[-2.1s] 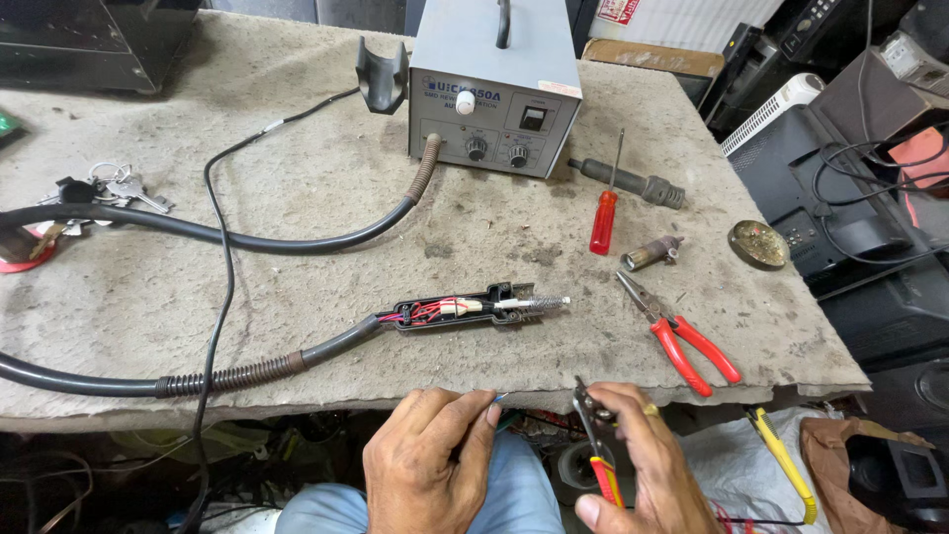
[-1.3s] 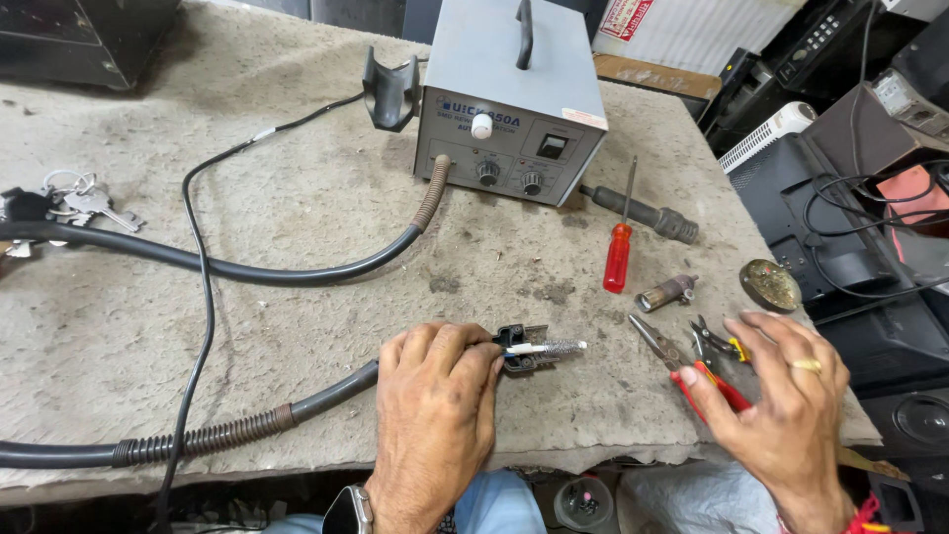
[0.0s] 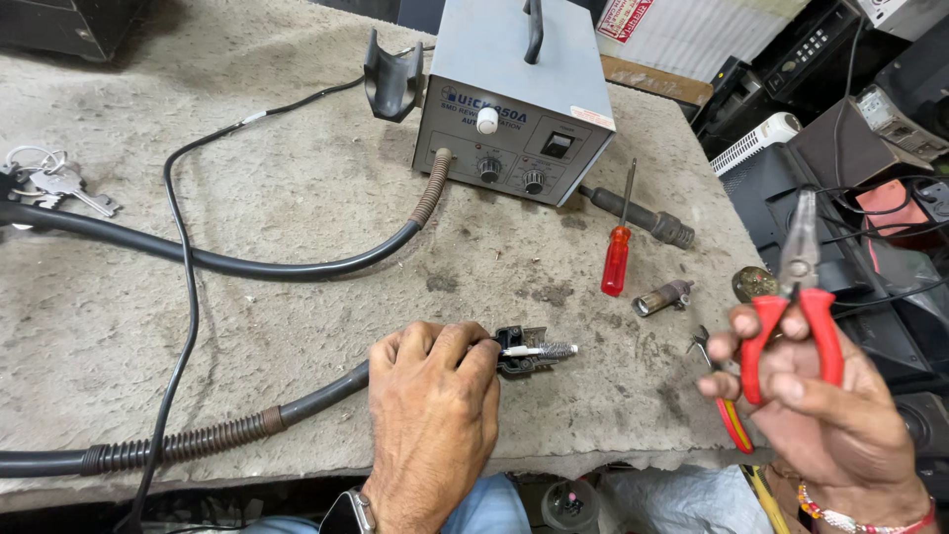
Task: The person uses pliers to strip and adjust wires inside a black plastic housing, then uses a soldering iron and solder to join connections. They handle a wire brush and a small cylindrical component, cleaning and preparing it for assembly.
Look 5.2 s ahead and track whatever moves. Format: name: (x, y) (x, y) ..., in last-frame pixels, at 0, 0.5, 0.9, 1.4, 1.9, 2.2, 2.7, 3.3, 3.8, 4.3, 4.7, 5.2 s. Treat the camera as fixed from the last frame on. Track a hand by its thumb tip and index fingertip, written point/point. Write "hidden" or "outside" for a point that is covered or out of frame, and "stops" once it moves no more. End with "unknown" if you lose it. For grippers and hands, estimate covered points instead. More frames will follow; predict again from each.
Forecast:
red-handled long-nose pliers: (796, 289) (671, 355) (665, 450) (665, 497) (630, 495) outside (688, 429) (648, 384) (620, 371) (612, 369) stops
black hot-air gun housing with heating element and hose: (495, 353) (501, 352) (505, 350) (507, 348) (510, 345) (515, 352) (509, 354) stops
right hand: (790, 388)/(784, 337) (680, 427)/(647, 380) (663, 484)/(622, 450) (673, 529)/(625, 501) (664, 533)/(622, 526) outside (713, 460)/(704, 403) (649, 429)/(648, 411) (662, 395)/(646, 361) (649, 394)/(632, 355) (644, 394)/(635, 361) (617, 395)/(630, 361)

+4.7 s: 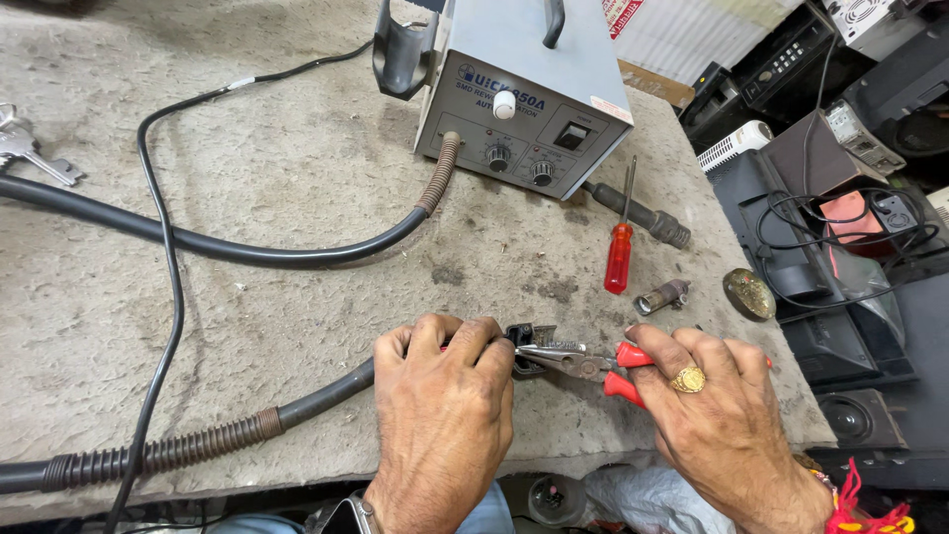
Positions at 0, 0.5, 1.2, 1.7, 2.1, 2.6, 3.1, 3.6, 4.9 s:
red-handled long-nose pliers: (607, 368) (605, 369) (602, 388) (603, 372) (613, 357) (608, 360) (656, 331) (610, 353) (619, 341)
left hand: (507, 374)/(507, 353) (507, 375)/(507, 358) (502, 376)/(502, 355) (487, 388)/(500, 359) (492, 384)/(501, 357) (491, 378)/(500, 354) stops
right hand: (640, 393)/(633, 360) (616, 394)/(630, 361) (606, 419)/(648, 391) (632, 412)/(677, 405) (691, 389)/(653, 356) (684, 377)/(663, 356) (690, 358)/(691, 323) (654, 351)/(652, 332) (654, 338)/(662, 324)

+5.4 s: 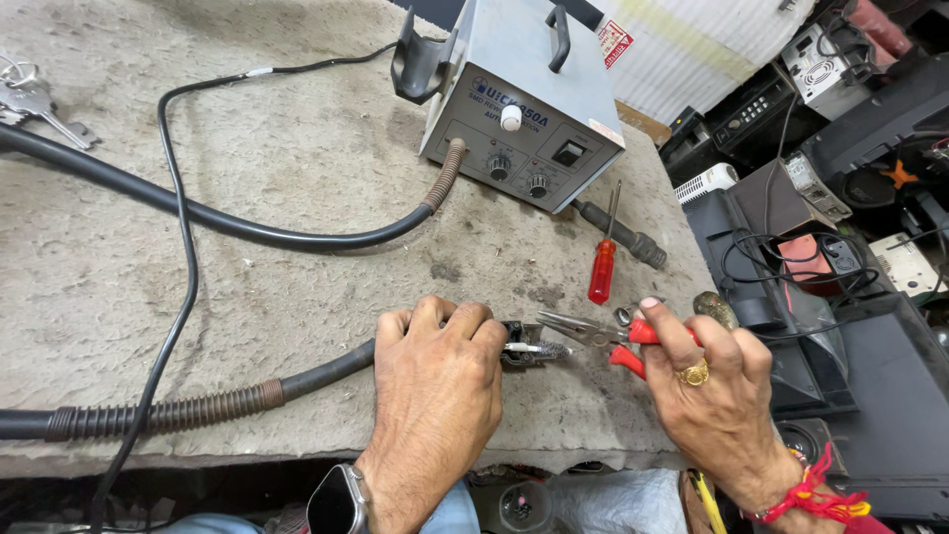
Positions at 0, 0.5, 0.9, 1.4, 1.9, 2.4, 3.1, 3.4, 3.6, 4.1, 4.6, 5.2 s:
red-handled long-nose pliers: (620, 341) (602, 357) (599, 359) (599, 358) (597, 356) (594, 356) (598, 364) (588, 364) (590, 382) (588, 389) (599, 375) (593, 376)
left hand: (493, 358)/(498, 340) (491, 361)/(498, 347) (491, 363)/(496, 350) (488, 368)/(494, 349) (487, 366)/(493, 350) (485, 365)/(492, 350) (484, 371)/(493, 341) (481, 379)/(496, 342) (482, 381)/(498, 341) (480, 368)/(498, 337) (491, 365)/(501, 343) (482, 369)/(501, 339)
right hand: (648, 362)/(655, 344) (629, 367)/(631, 341) (628, 360)/(630, 335) (630, 359)/(632, 335) (629, 360)/(628, 323) (630, 353)/(634, 330) (617, 400)/(645, 364) (612, 401)/(665, 418) (610, 380)/(620, 427) (627, 480)/(600, 365) (632, 425)/(630, 352) (617, 414)/(598, 352)

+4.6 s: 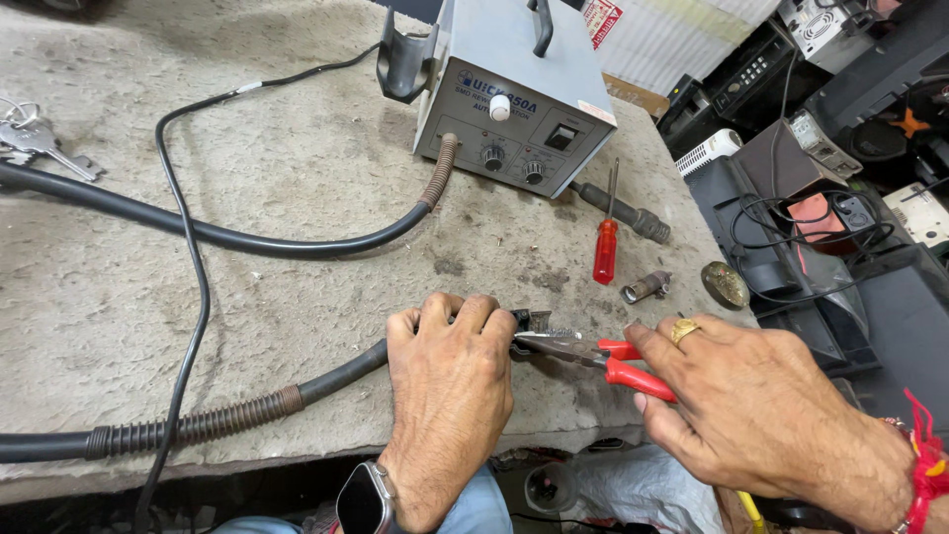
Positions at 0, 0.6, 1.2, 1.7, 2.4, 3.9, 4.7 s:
red-handled long-nose pliers: (605, 357) (599, 359) (598, 362) (638, 398) (673, 380) (602, 349) (602, 349)
left hand: (496, 355)/(505, 332) (488, 359)/(504, 329) (486, 365)/(504, 330) (491, 357)/(504, 329) (505, 337)/(504, 326) (501, 350)/(506, 331) (499, 351)/(505, 331)
right hand: (640, 404)/(634, 332) (625, 395)/(603, 334) (633, 384)/(641, 363) (655, 434)/(657, 439) (682, 421)/(697, 363) (626, 357)/(637, 319) (628, 347)/(645, 333)

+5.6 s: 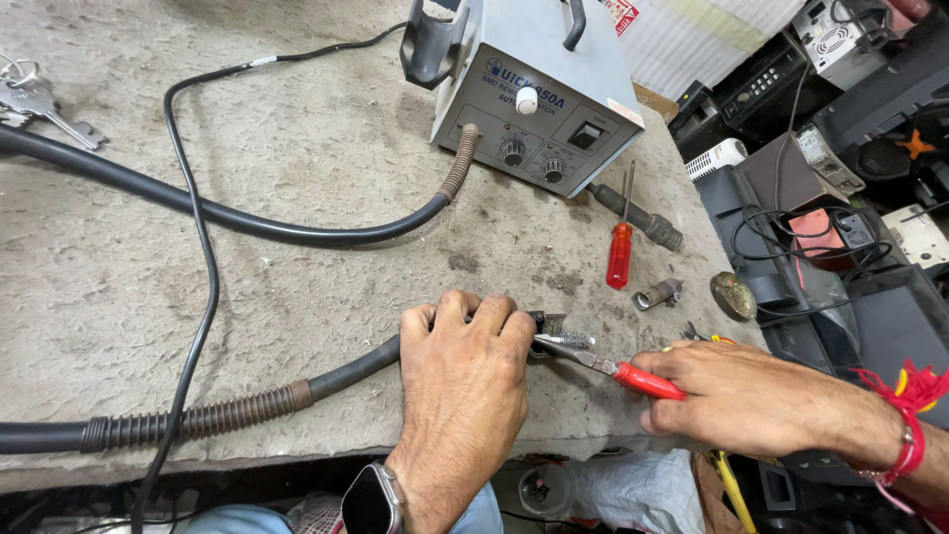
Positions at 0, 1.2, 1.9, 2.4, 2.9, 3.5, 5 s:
red-handled long-nose pliers: (617, 371) (683, 354) stops
yellow and red wire stripper: (703, 338) (703, 338) (703, 338) (685, 342) hidden hidden (528, 386)
left hand: (505, 364)/(523, 333) (520, 379)/(523, 286) (500, 356)/(502, 328) (515, 356)/(527, 344) (519, 345)/(513, 342) (501, 353)/(499, 332) (510, 369)/(488, 327)
right hand: (654, 417)/(656, 397) (680, 382)/(722, 339) (776, 359)/(781, 348) (725, 349)/(728, 332) unknown

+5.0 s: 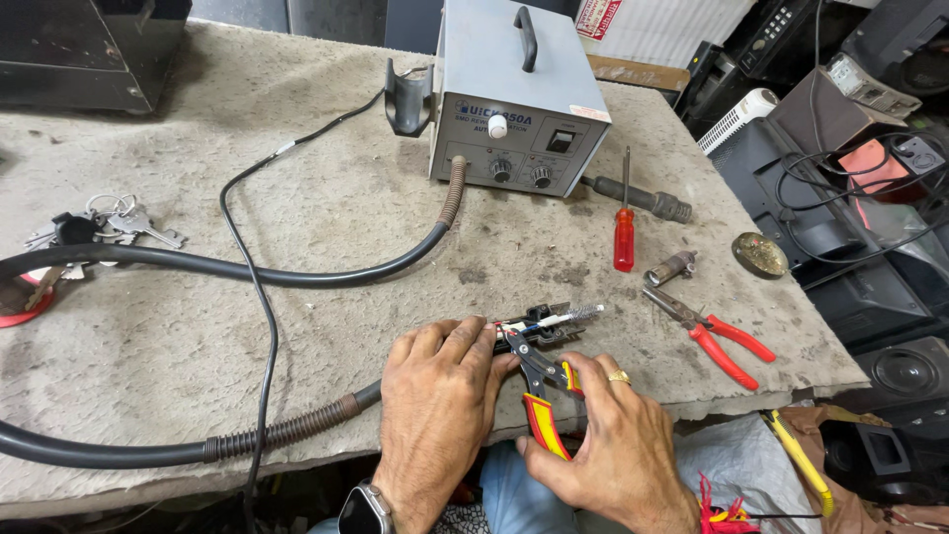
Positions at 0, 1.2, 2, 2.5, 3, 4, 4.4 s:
yellow and red wire stripper: (538, 375) (540, 378) (551, 382) (574, 384) (537, 380) (701, 317) (693, 323)
short blue wire: hidden (532, 323) (527, 326) (514, 335) (515, 335) (517, 336) (525, 341)
left hand: (512, 361)/(489, 329) (494, 362)/(491, 327) (485, 381)/(488, 326) (481, 372)/(482, 323) (482, 381)/(483, 327) (484, 373)/(489, 325) (509, 372)/(499, 339)
right hand: (526, 443)/(562, 347) (535, 433)/(566, 360) (532, 434)/(569, 368) (556, 434)/(575, 345) (527, 421)/(554, 356) (673, 341)/(717, 317) (671, 331)/(711, 298)

